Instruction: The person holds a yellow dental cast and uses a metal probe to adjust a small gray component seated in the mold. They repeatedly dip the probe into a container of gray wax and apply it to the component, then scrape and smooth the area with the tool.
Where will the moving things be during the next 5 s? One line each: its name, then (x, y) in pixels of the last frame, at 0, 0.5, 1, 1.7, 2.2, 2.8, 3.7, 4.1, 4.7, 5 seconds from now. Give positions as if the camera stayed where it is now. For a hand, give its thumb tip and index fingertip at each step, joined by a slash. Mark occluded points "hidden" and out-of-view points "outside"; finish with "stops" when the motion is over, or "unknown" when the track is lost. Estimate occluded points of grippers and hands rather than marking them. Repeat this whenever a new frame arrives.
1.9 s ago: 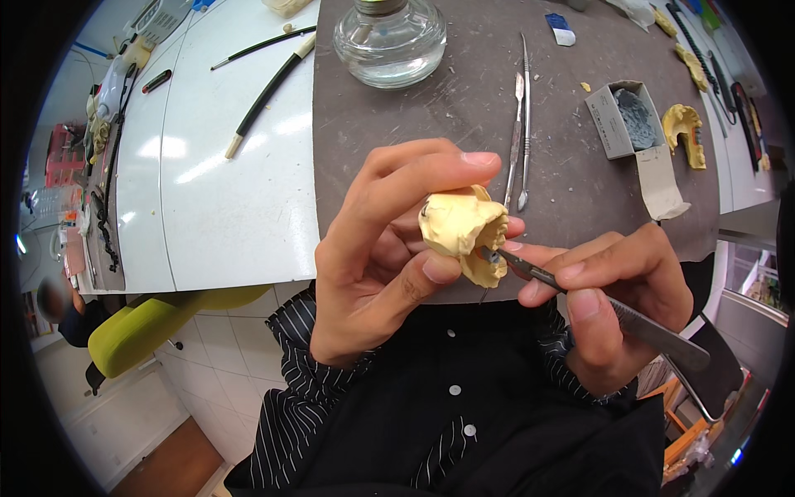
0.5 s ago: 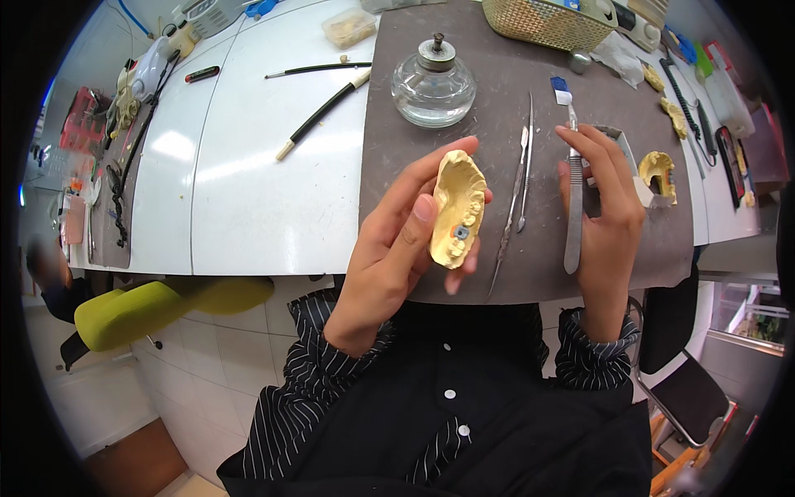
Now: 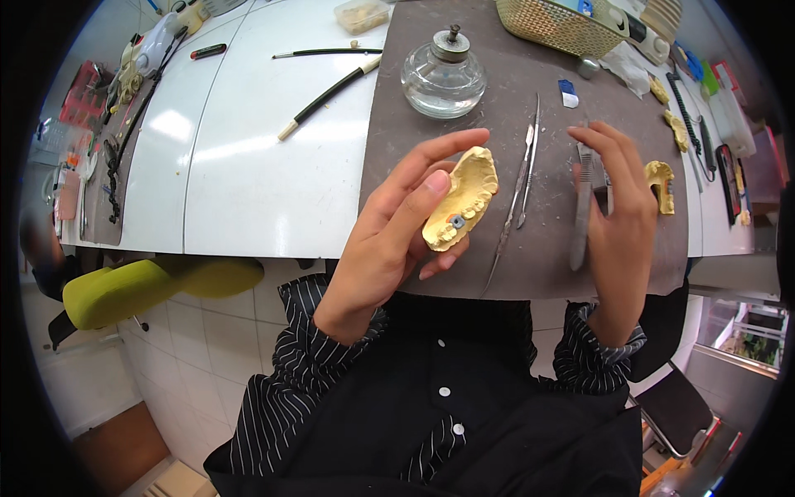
yellow dental cast with one gray tooth: (462, 199) (477, 219) (473, 232) (435, 213) (418, 174) (410, 182) (342, 159) (342, 159) (337, 162) (334, 160)
flat-handled steel scalpel: (583, 196) (549, 187) stops
thin double-ended metal probe: (532, 162) (532, 162) (532, 162) (532, 162) (532, 162) (532, 160) (589, 153) (576, 181) (598, 179) (605, 208)
left hand: (439, 169)/(478, 150) (473, 182)/(508, 185) (431, 152)/(487, 212) (372, 147)/(466, 190) (370, 122)/(447, 153) (362, 129)/(441, 155) (309, 132)/(365, 123) (300, 135)/(362, 123) (291, 140)/(355, 125) (289, 141)/(351, 126)
right hand: (589, 169)/(585, 135) (554, 227)/(577, 160) (490, 255)/(512, 205) (593, 222)/(627, 165) (572, 193)/(574, 182) (538, 187)/(555, 186) (577, 172)/(571, 149) (572, 176)/(560, 162) (599, 188)/(592, 156) (602, 194)/(593, 179)

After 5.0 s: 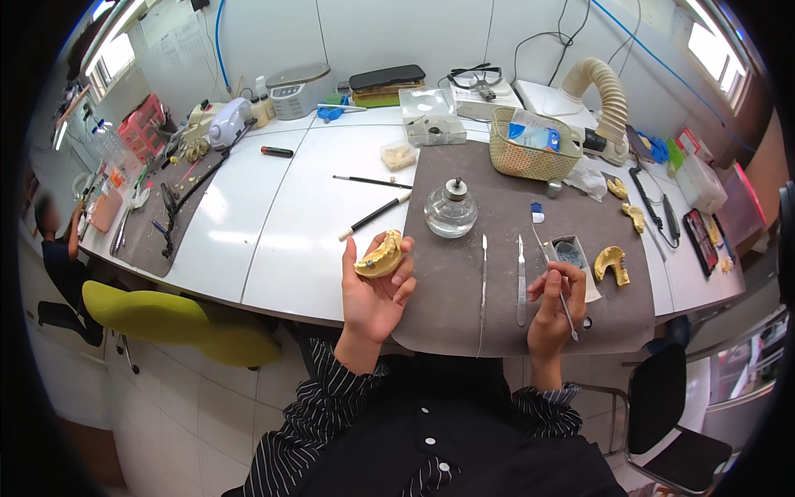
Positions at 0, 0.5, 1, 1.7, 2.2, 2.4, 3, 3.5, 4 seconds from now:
yellow dental cast with one gray tooth: (380, 257) (385, 257) (380, 258) (382, 251) (384, 255) (387, 258) (400, 265) stops
thin double-ended metal probe: (555, 281) (631, 299) (587, 271) (639, 281) (634, 249) (623, 249) (622, 252) (620, 264) (629, 262)
horseshoe-shaped yellow dental cast: (611, 263) (611, 263) (611, 263) (610, 262) (601, 235) (591, 233) stops
left hand: (351, 239)/(394, 236) (357, 240)/(397, 239) (354, 241)/(391, 240) (359, 234)/(395, 233) (355, 236)/(396, 236) (357, 236)/(403, 239) (364, 235)/(419, 250) stops
right hand: (556, 274)/(550, 267) (602, 283)/(619, 269) (559, 288)/(573, 249) (617, 276)/(629, 265) (609, 243)/(620, 225) (600, 241)/(610, 224) (605, 238)/(607, 239) (617, 237)/(608, 238) (629, 239)/(612, 237)

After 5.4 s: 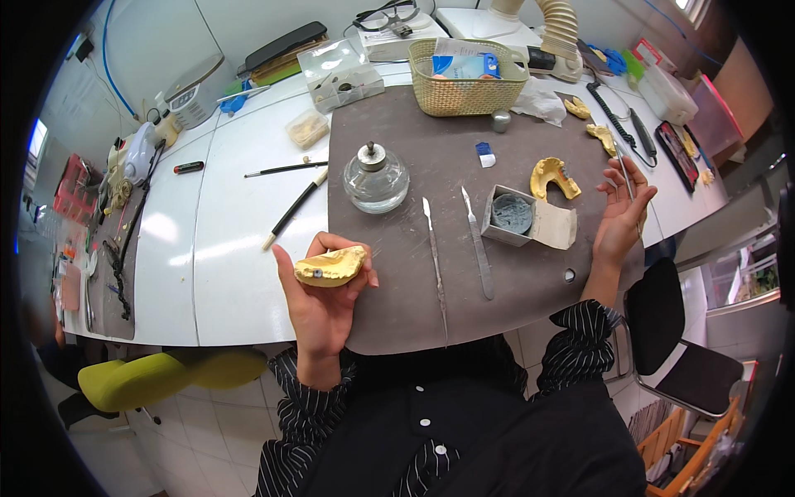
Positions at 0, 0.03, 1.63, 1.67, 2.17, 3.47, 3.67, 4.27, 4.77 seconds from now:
yellow dental cast with one gray tooth: (330, 266) (331, 266) (345, 275) (343, 275) (345, 274) (348, 268) (344, 269) (347, 258) (344, 262)
thin double-ended metal probe: (626, 178) (627, 180) (431, 200) (431, 200) (429, 202) (430, 205) (426, 202) (433, 199) (450, 190)
left hand: (274, 245)/(347, 256) (275, 245)/(347, 255) (283, 249)/(365, 262) (281, 250)/(364, 263) (286, 245)/(363, 263) (291, 242)/(364, 256) (288, 246)/(363, 257) (302, 239)/(361, 240) (300, 240)/(362, 246)
right hand: (657, 190)/(628, 162) (654, 186)/(626, 161) (425, 200)/(427, 183) (424, 200)/(427, 183) (424, 201)/(425, 185) (423, 202)/(425, 184) (425, 202)/(425, 184) (428, 198)/(429, 183) (443, 193)/(442, 159)

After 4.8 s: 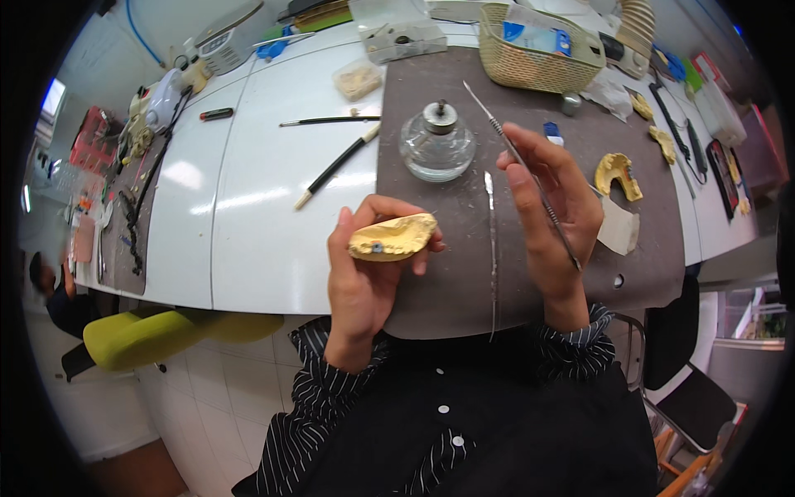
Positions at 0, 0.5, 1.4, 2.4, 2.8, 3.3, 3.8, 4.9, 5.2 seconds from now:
yellow dental cast with one gray tooth: (393, 237) (384, 251) (362, 260) (394, 244) (434, 250) (425, 250) stops
thin double-ended metal probe: (528, 173) (663, 246) (651, 252) (652, 249) (564, 254) (494, 278) (484, 283) (480, 282) (478, 283)
left hand: (342, 207)/(415, 221) (323, 218)/(402, 231) (307, 213)/(369, 234) (330, 207)/(408, 225) (372, 204)/(455, 234) (368, 200)/(455, 230) stops
right hand: (520, 174)/(523, 136) (658, 241)/(650, 229) (618, 244)/(618, 242) (640, 247)/(638, 234) (559, 255)/(550, 230) (490, 275)/(484, 249) (482, 278)/(473, 254) (474, 278)/(462, 258) (474, 278)/(459, 259)

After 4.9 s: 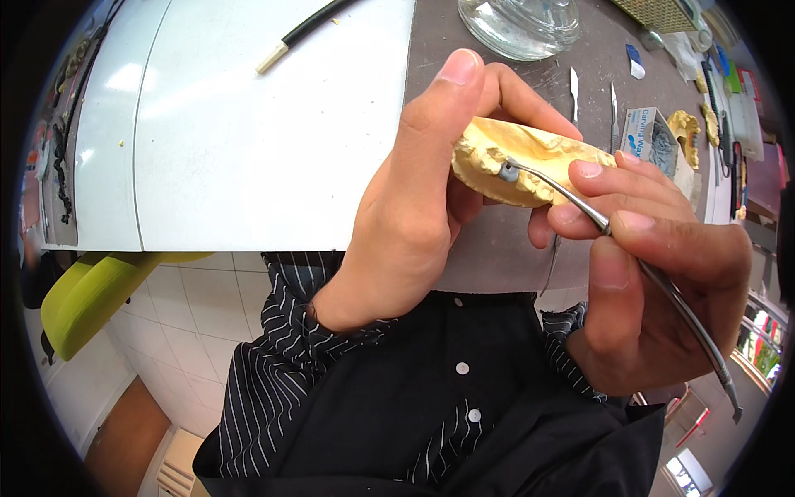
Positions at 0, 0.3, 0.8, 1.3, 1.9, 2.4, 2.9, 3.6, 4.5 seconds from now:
right hand: (616, 242)/(632, 213) (614, 241)/(631, 214) (623, 240)/(637, 211) (631, 240)/(643, 212) (636, 247)/(644, 219) (631, 251)/(638, 214) (624, 241)/(629, 211) (625, 246)/(643, 215) (620, 248)/(639, 221)

